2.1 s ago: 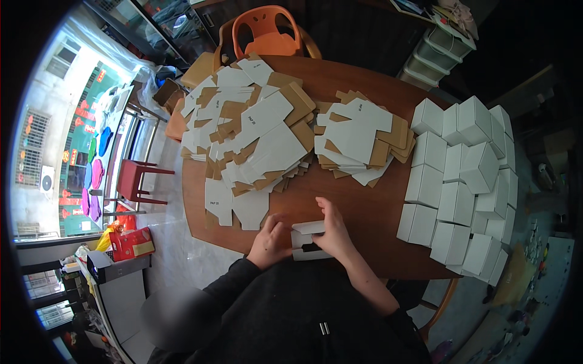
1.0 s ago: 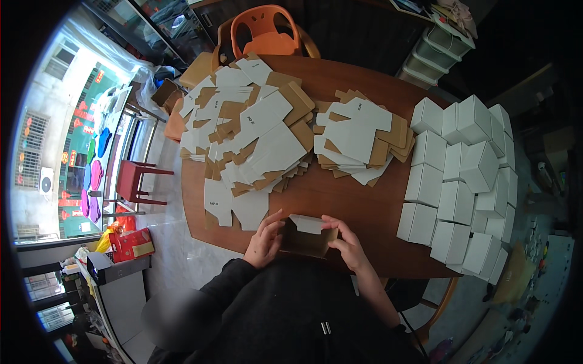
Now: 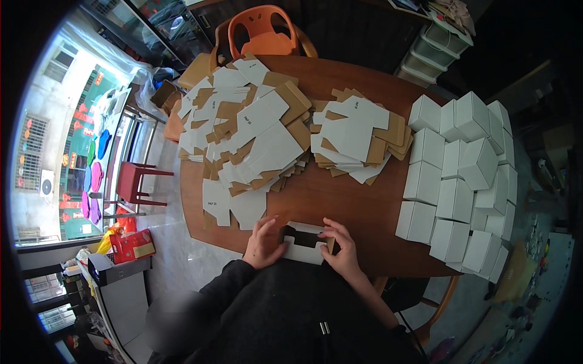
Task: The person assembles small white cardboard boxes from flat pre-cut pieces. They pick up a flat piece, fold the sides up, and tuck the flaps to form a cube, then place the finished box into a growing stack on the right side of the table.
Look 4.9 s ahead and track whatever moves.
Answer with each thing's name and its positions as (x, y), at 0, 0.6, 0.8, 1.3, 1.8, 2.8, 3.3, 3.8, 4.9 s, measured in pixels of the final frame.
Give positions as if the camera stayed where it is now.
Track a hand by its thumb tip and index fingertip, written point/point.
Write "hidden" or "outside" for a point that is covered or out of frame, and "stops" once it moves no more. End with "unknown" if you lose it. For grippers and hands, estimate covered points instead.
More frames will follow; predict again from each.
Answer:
small white cardboard box: (306, 244) (312, 222) (313, 223) (311, 223) (310, 222) (310, 223) (309, 225) (307, 227) (310, 232)
left hand: (284, 242)/(276, 221) (270, 223)/(267, 210) (276, 230)/(272, 217) (282, 213)/(281, 204) (292, 217)/(293, 203) (292, 218)/(296, 205) (291, 218)/(294, 208) (297, 229)/(296, 207) (305, 250)/(307, 210)
right hand: (323, 246)/(322, 236) (332, 222)/(331, 212) (332, 222)/(331, 212) (329, 221)/(331, 210) (326, 220)/(329, 211) (321, 222)/(325, 202) (325, 220)/(322, 210) (311, 231)/(319, 215) (310, 237)/(317, 213)

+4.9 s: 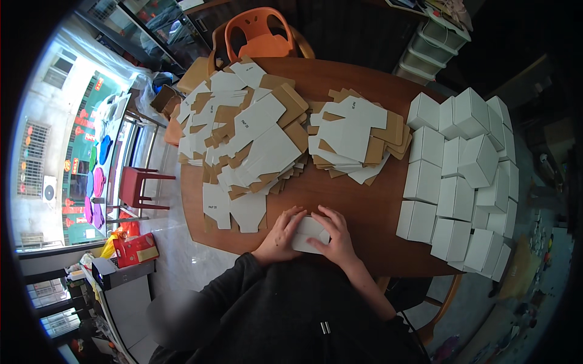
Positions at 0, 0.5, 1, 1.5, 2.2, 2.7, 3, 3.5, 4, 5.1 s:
small white cardboard box: (310, 234) (307, 231) (303, 221) (295, 232) (295, 237) (301, 227) (304, 229) (296, 222) (301, 237) (319, 259)
left hand: (305, 252)/(306, 212) (304, 251)/(299, 210) (286, 213)/(308, 220) (283, 225)/(296, 231) (278, 230)/(294, 236) (274, 221)/(296, 227) (280, 218)/(306, 228) (269, 214)/(301, 220) (276, 218)/(303, 222) (297, 218)/(317, 220)
right hand: (309, 239)/(316, 214) (308, 256)/(324, 206) (304, 259)/(326, 205) (301, 259)/(318, 210) (302, 265)/(318, 212) (331, 230)/(345, 219) (316, 233)/(317, 225) (307, 250)/(302, 239) (311, 256)/(306, 244) (300, 262)/(294, 252)

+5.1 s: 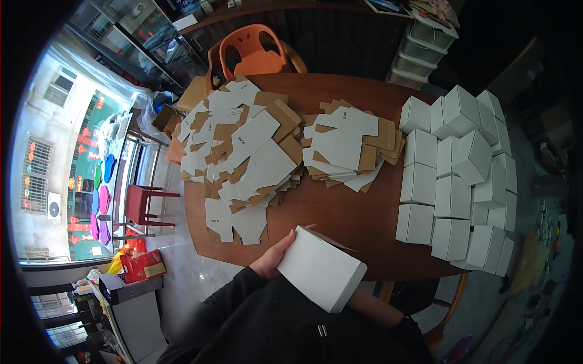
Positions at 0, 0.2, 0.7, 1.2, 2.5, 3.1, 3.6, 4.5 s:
small white cardboard box: (318, 267) (322, 269) (326, 269) (323, 267) (302, 233) (310, 225) (311, 228) (314, 237)
left hand: (294, 227)/(314, 229) (299, 231)/(316, 230) (303, 236)/(314, 229) (295, 231)/(309, 226) (263, 217)/(274, 208) (286, 219)/(282, 204) (299, 225)/(288, 202) (297, 241)/(298, 221)
right hand: (299, 270)/(293, 260) (302, 268)/(296, 259) (307, 275)/(300, 266) (302, 271)/(296, 262) (337, 229)/(325, 218) (333, 231)/(343, 211) (329, 238)/(337, 214) (323, 245)/(334, 216)

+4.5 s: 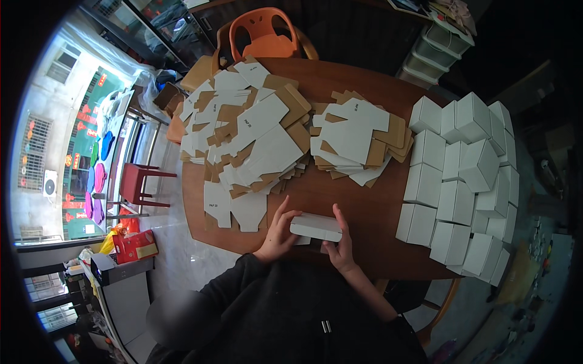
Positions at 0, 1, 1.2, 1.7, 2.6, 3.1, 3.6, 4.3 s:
left hand: (296, 232)/(300, 211) (291, 235)/(293, 213) (293, 236)/(294, 215) (289, 237)/(295, 217) (299, 243)/(310, 228) (298, 242)/(309, 226) (313, 233)/(318, 211) unknown
right hand: (324, 238)/(338, 209) (340, 244)/(351, 221) (334, 244)/(342, 223) (317, 251)/(336, 231) (325, 247)/(328, 238) (326, 244)/(326, 238) (327, 241)/(327, 231) (319, 239)/(328, 214)

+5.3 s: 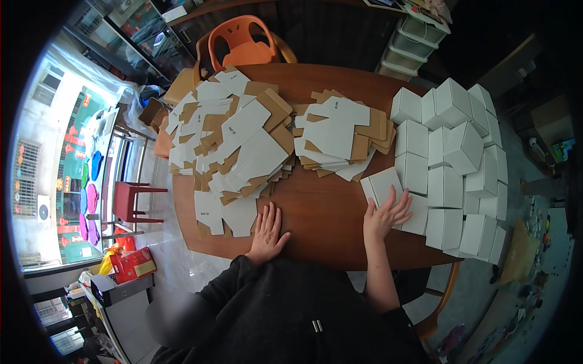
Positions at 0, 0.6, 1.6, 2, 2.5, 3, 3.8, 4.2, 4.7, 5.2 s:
white and brown cardboard box blank: (337, 126) (337, 126) (360, 106) (294, 223) (295, 222) (299, 223) (311, 224) (317, 224) (309, 224) (303, 224)
left hand: (289, 234)/(277, 209) (290, 238)/(277, 209) (291, 239)/(278, 209) (236, 209)/(258, 206) (280, 226)/(260, 203) (298, 242)/(290, 212) (295, 244)/(288, 212) (306, 243)/(289, 208) (297, 232)/(280, 207) (289, 231)/(281, 211)
right hand: (374, 199)/(392, 187) (329, 159)/(345, 137) (379, 143)/(381, 131) (349, 220)/(338, 209) (318, 230)/(342, 210) (312, 228)/(324, 208) (329, 228)/(344, 212) (332, 239)/(354, 222) (322, 233)/(337, 210) (326, 223)/(328, 206)

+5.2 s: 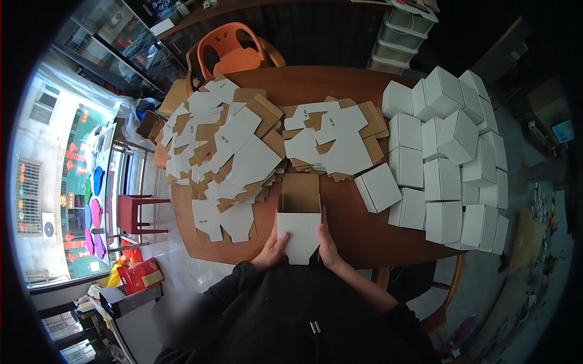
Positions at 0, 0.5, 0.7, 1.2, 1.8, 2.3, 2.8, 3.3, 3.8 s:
white and brown cardboard box blank: (300, 226) (301, 222) (301, 224) (302, 226) (304, 229) (308, 236) (307, 240) (307, 235) (306, 224)
left hand: (287, 234)/(279, 214) (284, 226)/(270, 203) (289, 229)/(277, 208) (289, 231)/(281, 207) (291, 238)/(288, 209) (278, 254)/(282, 217) (277, 258)/(281, 222) (279, 243)/(284, 217) (287, 215)/(293, 208)
right hand: (322, 224)/(324, 206) (322, 222)/(324, 205) (321, 223)/(323, 204) (322, 226)/(325, 205) (325, 235)/(327, 210) (333, 260)/(336, 219) (334, 263)/(336, 226) (332, 250)/(333, 220) (323, 222)/(324, 209)

